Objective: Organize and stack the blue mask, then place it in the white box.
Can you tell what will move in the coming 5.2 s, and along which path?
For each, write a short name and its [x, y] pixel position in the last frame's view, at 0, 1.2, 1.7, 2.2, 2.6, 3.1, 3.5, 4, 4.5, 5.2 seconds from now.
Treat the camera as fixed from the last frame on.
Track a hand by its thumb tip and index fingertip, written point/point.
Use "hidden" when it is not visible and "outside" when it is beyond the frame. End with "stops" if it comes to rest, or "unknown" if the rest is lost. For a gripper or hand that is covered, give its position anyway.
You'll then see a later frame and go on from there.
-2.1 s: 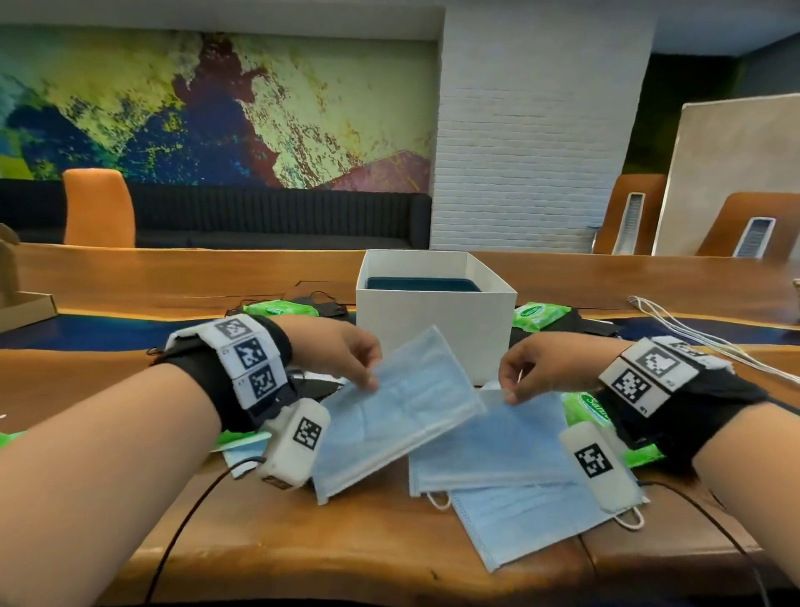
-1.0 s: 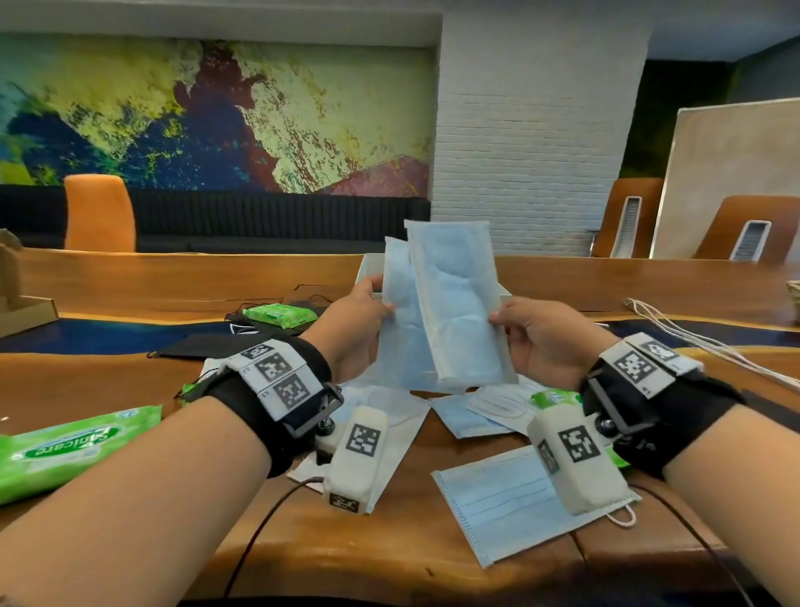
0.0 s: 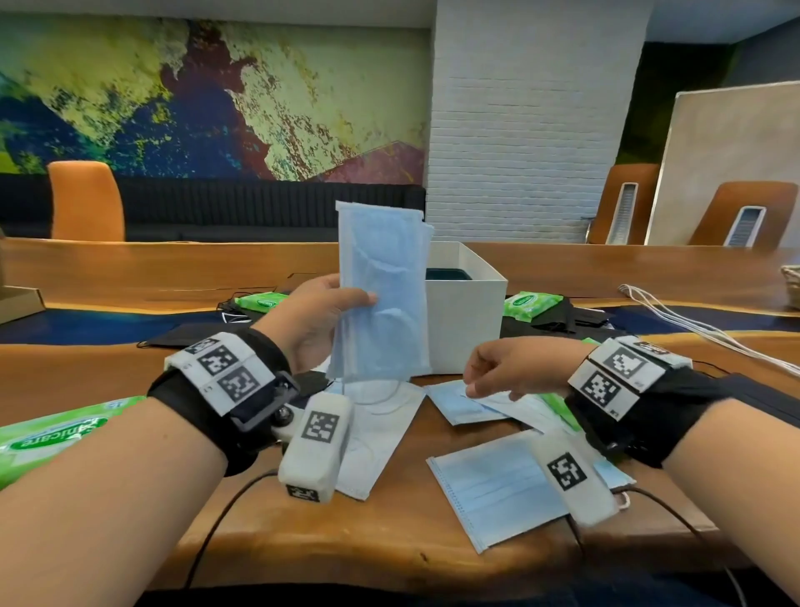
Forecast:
stack of blue face masks: [382, 294] [356, 297] [376, 314] [368, 334] [348, 327] [399, 339] [396, 335] [397, 333] [406, 334] [411, 332]
left hand: [378, 299]/[385, 284] [352, 293]/[359, 272] [372, 314]/[374, 296] [360, 329]/[366, 303] [340, 311]/[344, 287] [369, 291]/[391, 300] [372, 302]/[381, 300] [367, 288]/[382, 284] [409, 275]/[418, 283] [423, 293]/[383, 249]
right hand: [463, 392]/[466, 386] [475, 373]/[480, 366] [491, 252]/[482, 240] [461, 251]/[454, 238] [481, 267]/[472, 247] [450, 279]/[454, 253] [461, 272]/[451, 257] [447, 283]/[440, 277] [436, 309]/[442, 285] [424, 301]/[436, 265]

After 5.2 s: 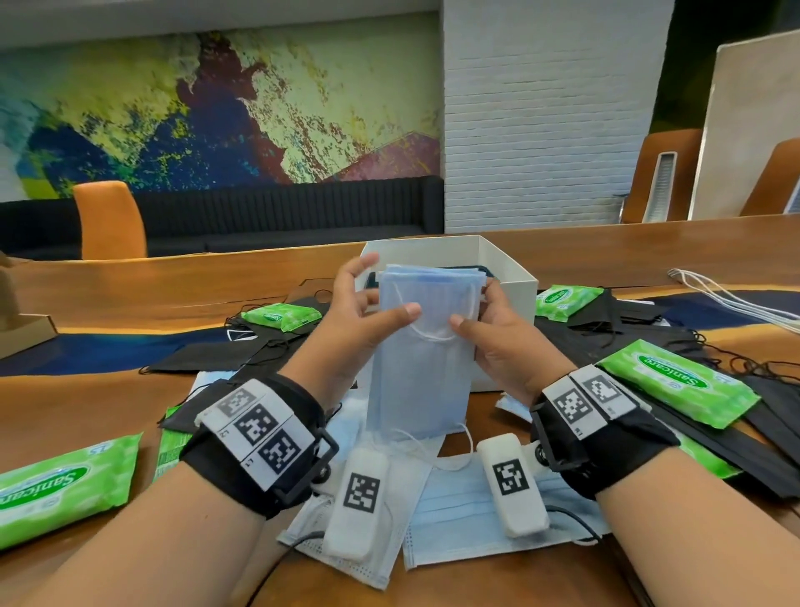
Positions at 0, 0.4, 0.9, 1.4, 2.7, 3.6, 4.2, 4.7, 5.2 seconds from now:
stack of blue face masks: [422, 353] [425, 356] [414, 350] [404, 208] hidden hidden hidden hidden hidden
stack of blue face masks: [469, 511] [469, 511] [469, 511] [469, 511] [469, 511] [469, 511] [500, 520] [543, 362] [432, 315]
left hand: [433, 308]/[385, 255] [424, 299]/[432, 260] [390, 275]/[397, 278] [334, 223]/[335, 215] [413, 268]/[384, 279] [344, 429]/[345, 419] [326, 410]/[333, 409] [287, 248]/[289, 260] [328, 229]/[327, 239]
right hand: [437, 314]/[449, 270] [447, 302]/[439, 261] [456, 292]/[456, 251] [520, 265]/[518, 250] [513, 281]/[506, 269] [475, 397]/[468, 396] [498, 479]/[506, 460] [544, 329]/[558, 320] [531, 263]/[517, 240]

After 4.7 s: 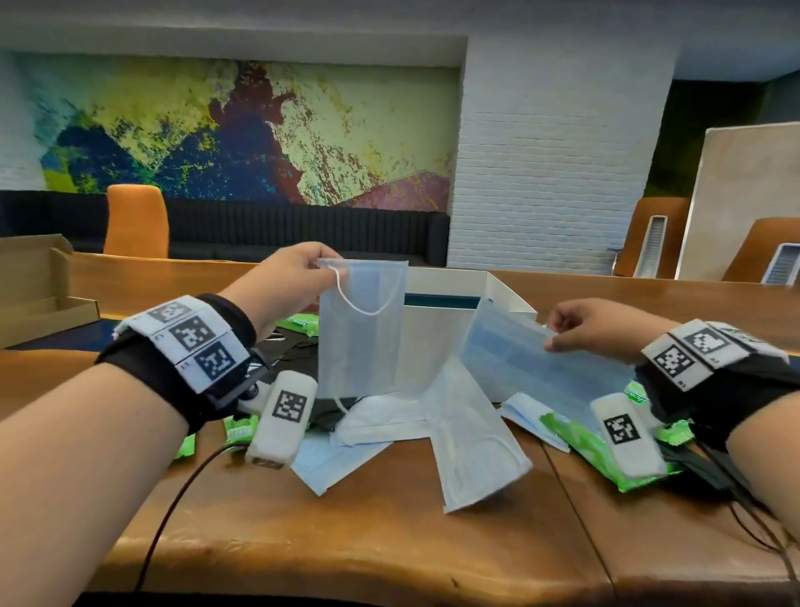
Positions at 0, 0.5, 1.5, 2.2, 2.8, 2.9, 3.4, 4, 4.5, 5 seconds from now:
stack of blue face masks: [540, 365] [477, 315] [509, 418] [492, 450] [490, 441] [491, 425] [501, 329] [488, 382] [486, 385] [471, 383]
left hand: [354, 265]/[353, 273] [395, 255]/[396, 261] [417, 382]/[402, 380] [401, 442]/[400, 408] [392, 419]/[394, 418] [386, 399]/[395, 405] [407, 342]/[426, 318] [483, 358]/[484, 328] [487, 344]/[461, 316] [448, 322]/[454, 314]
right hand: [540, 348]/[551, 342] [535, 295]/[527, 277] [510, 401]/[503, 405] [487, 457]/[497, 442] [492, 448]/[500, 444] [496, 429]/[493, 426] [519, 337]/[505, 309] [477, 387]/[500, 333] [486, 365]/[488, 326] [487, 412]/[476, 386]

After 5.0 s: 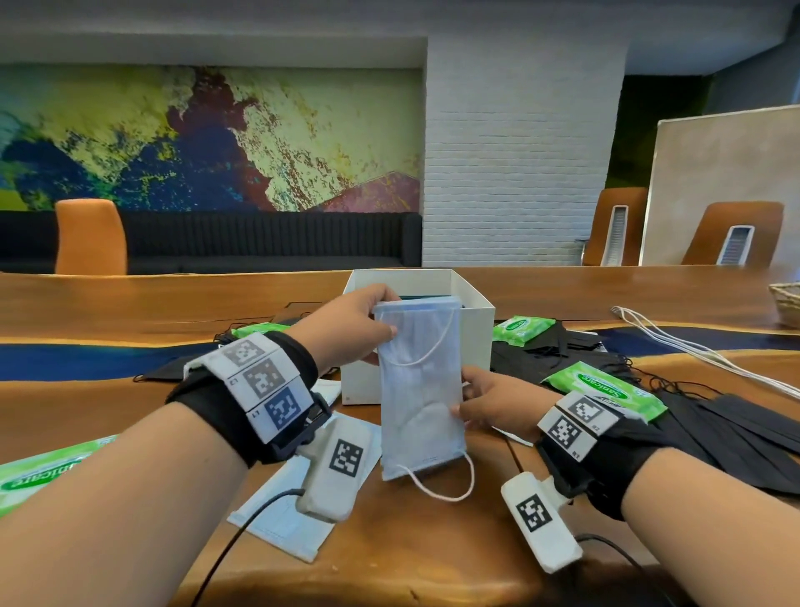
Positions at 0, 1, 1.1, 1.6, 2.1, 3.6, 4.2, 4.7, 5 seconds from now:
stack of blue face masks: [421, 386] [385, 297] [369, 277] [384, 279] [386, 291] hidden hidden hidden hidden
stack of blue face masks: [304, 491] [304, 491] [304, 491] [304, 491] [304, 491] [304, 491] [329, 479] [329, 467] [343, 398]
left hand: [400, 324]/[406, 315] [320, 299]/[318, 287] [315, 295]/[310, 283] [349, 291]/[341, 284] [360, 295]/[363, 308] [348, 408]/[332, 416] [345, 447]/[318, 436] [343, 441]/[332, 438] [358, 384]/[354, 368]
right hand: [449, 412]/[438, 386] [476, 314]/[472, 312] [477, 307]/[474, 288] [455, 350]/[456, 293] [451, 355]/[455, 293] [461, 369]/[458, 337] [486, 429]/[504, 401] [490, 428]/[503, 404] [493, 399]/[494, 394]

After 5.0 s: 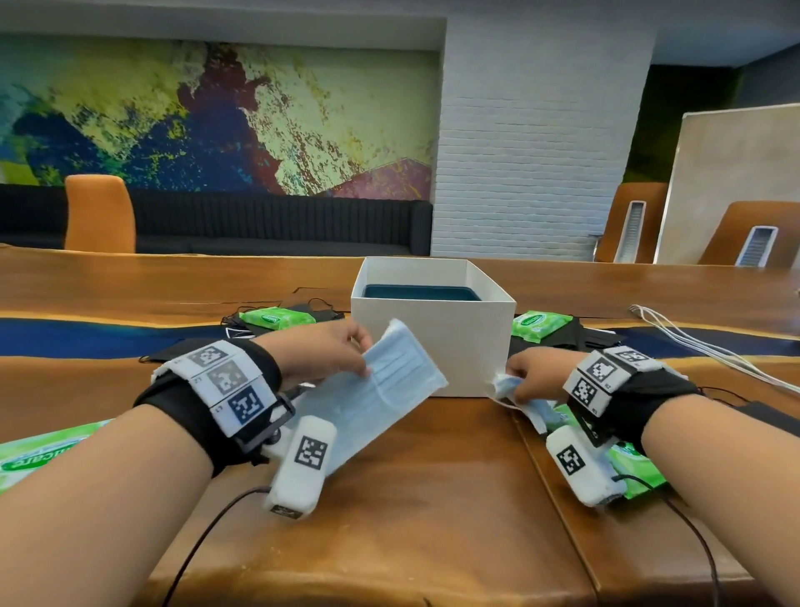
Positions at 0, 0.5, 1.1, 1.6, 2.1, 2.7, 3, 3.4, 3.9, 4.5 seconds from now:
stack of blue face masks: [365, 398] [442, 366] [454, 363] [453, 378] [455, 378] [455, 371] [461, 358] [445, 305] [407, 284] [403, 251]
left hand: [371, 376]/[367, 360] [428, 331]/[432, 328] [448, 325]/[445, 295] [473, 350]/[467, 312] [479, 359]/[459, 317] [435, 332]/[439, 305] [441, 295]/[438, 282] [394, 262]/[400, 266] [350, 272]/[356, 265] [360, 260]/[353, 234]
right hand: [510, 397]/[511, 392] [504, 306]/[502, 317] [492, 269]/[468, 301] [447, 322]/[458, 313] [454, 320]/[478, 285] [453, 374]/[459, 331] [460, 358]/[449, 311] [480, 358]/[484, 357] [504, 327]/[504, 327] [498, 306]/[481, 293]

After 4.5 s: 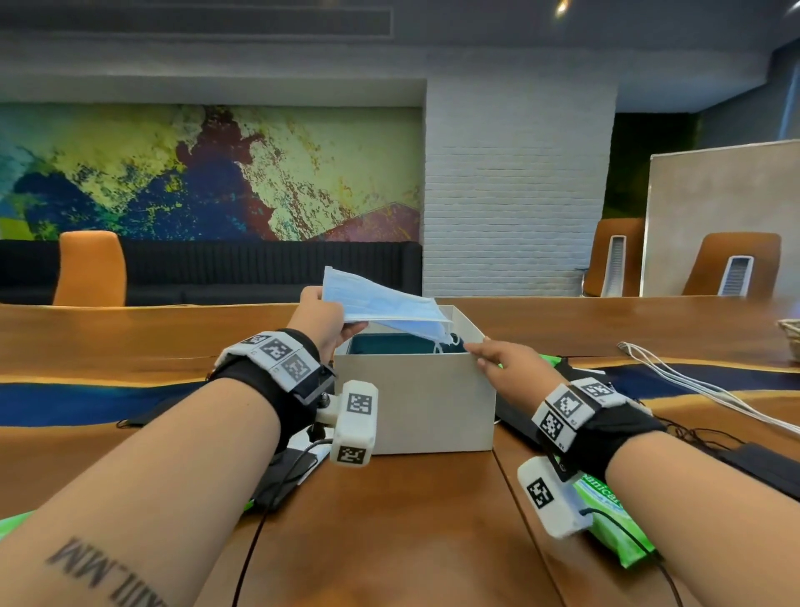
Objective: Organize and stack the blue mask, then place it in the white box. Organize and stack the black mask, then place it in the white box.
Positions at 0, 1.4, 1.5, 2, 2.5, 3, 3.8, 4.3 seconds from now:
black face masks: [281, 476] [281, 476] [281, 476] [281, 476] [281, 476] [245, 487] [167, 379] [138, 381]
left hand: [342, 316]/[336, 290] [359, 316]/[370, 315] [347, 324]/[360, 324] [277, 427]/[283, 428] [273, 498]/[272, 446] [235, 469]/[260, 467] [198, 359]/[215, 352] [175, 318]/[183, 308]
right hand: [481, 356]/[464, 343] [479, 362]/[462, 344] [479, 364]/[462, 344] [469, 363]/[464, 350] [324, 452]/[331, 433] [294, 462]/[301, 426] [258, 398]/[256, 381] [236, 418]/[219, 423]

